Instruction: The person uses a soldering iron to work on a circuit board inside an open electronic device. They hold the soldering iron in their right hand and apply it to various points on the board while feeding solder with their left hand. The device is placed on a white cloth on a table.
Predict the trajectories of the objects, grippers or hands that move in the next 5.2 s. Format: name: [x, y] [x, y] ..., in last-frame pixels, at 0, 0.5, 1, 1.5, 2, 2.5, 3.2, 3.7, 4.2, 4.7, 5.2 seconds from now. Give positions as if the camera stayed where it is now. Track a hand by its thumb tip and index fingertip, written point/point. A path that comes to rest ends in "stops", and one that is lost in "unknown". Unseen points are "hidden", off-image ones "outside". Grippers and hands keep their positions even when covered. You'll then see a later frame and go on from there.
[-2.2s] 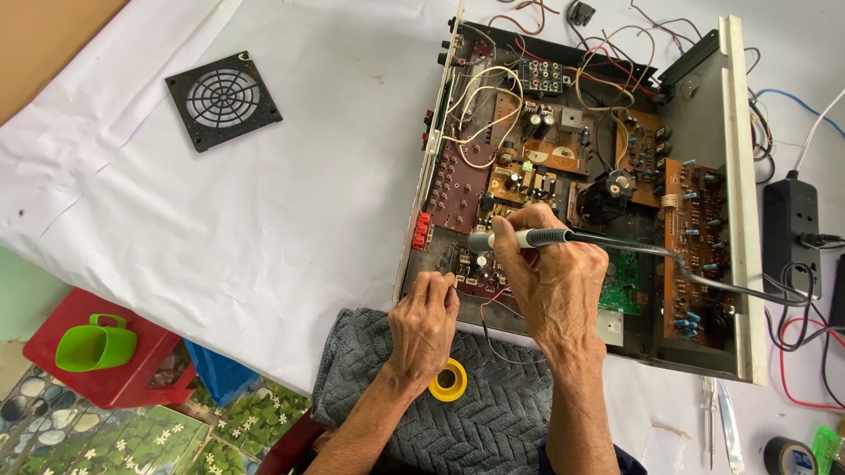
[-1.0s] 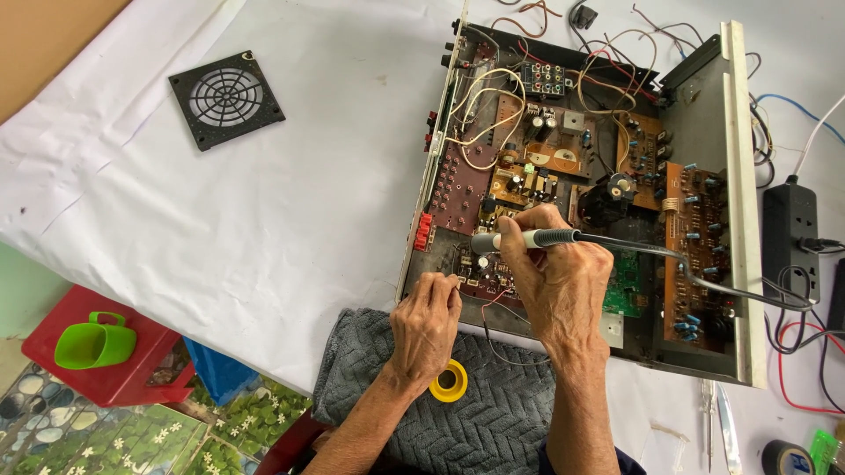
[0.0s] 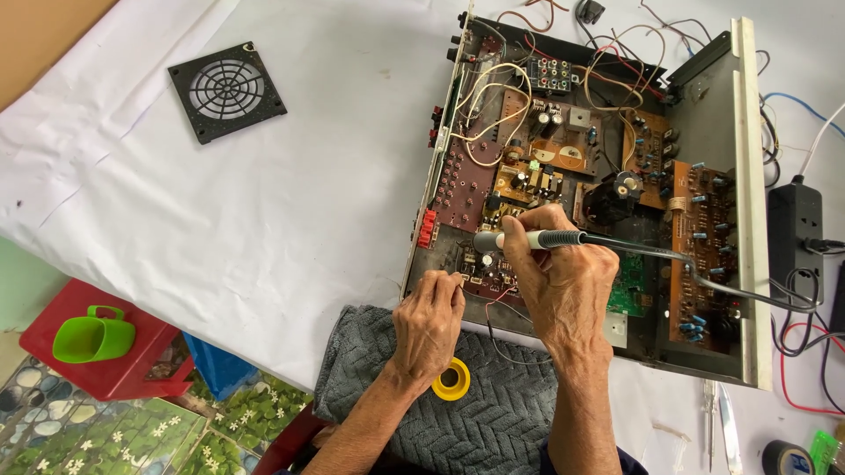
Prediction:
grey and white soldering iron: [531, 240] [530, 239] [532, 240] [533, 239] [518, 244] [478, 253] [516, 257] [527, 255] [525, 256] [519, 257] [513, 265]
thin solder wire: [462, 277] [462, 277] [462, 278] [463, 278] [458, 285] [434, 295] [447, 289] [456, 288] stops
left hand: [456, 285]/[461, 286] [456, 285]/[460, 286] [456, 285]/[460, 286] [456, 285]/[462, 286] [451, 290]/[453, 296] [430, 303]/[431, 302] [444, 293]/[445, 295] [449, 293]/[454, 291] [447, 293]/[454, 295] stops
right hand: [508, 222]/[512, 240] [508, 222]/[512, 238] [508, 223]/[511, 239] [509, 222]/[514, 238] [497, 228]/[506, 248] [461, 240]/[470, 254] [492, 239]/[504, 253] [502, 237]/[513, 258] [502, 239]/[511, 260] [497, 239]/[504, 260] [491, 246]/[498, 267]

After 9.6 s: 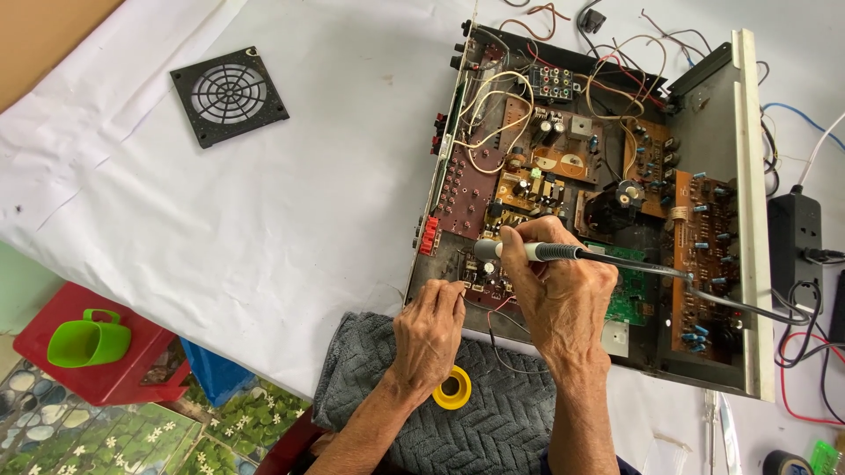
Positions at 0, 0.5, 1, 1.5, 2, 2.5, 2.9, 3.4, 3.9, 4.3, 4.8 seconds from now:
grey and white soldering iron: [529, 251] [535, 253] [528, 251] [530, 251] [527, 252] [528, 251] [528, 250] [526, 247] [517, 234] [521, 238] [517, 241]
thin solder wire: [463, 284] [463, 285] [464, 285] [465, 285] [462, 283] [450, 267] [452, 269] [456, 278] [451, 285] stops
left hand: [456, 291]/[463, 287] [455, 290]/[463, 289] [455, 290]/[463, 289] [455, 291]/[463, 287] [455, 292]/[462, 284] [441, 300]/[456, 288] [447, 301]/[457, 290] [450, 305]/[459, 291] [448, 303]/[449, 297] [444, 304]/[446, 300] [446, 308]/[447, 305]
right hand: [507, 233]/[512, 251] [511, 235]/[516, 252] [506, 234]/[514, 254] [507, 232]/[514, 251] [504, 234]/[514, 255] [506, 235]/[515, 253] [507, 234]/[516, 251] [506, 233]/[512, 250] [494, 232]/[525, 268] [498, 244]/[520, 244] [493, 244]/[511, 246]

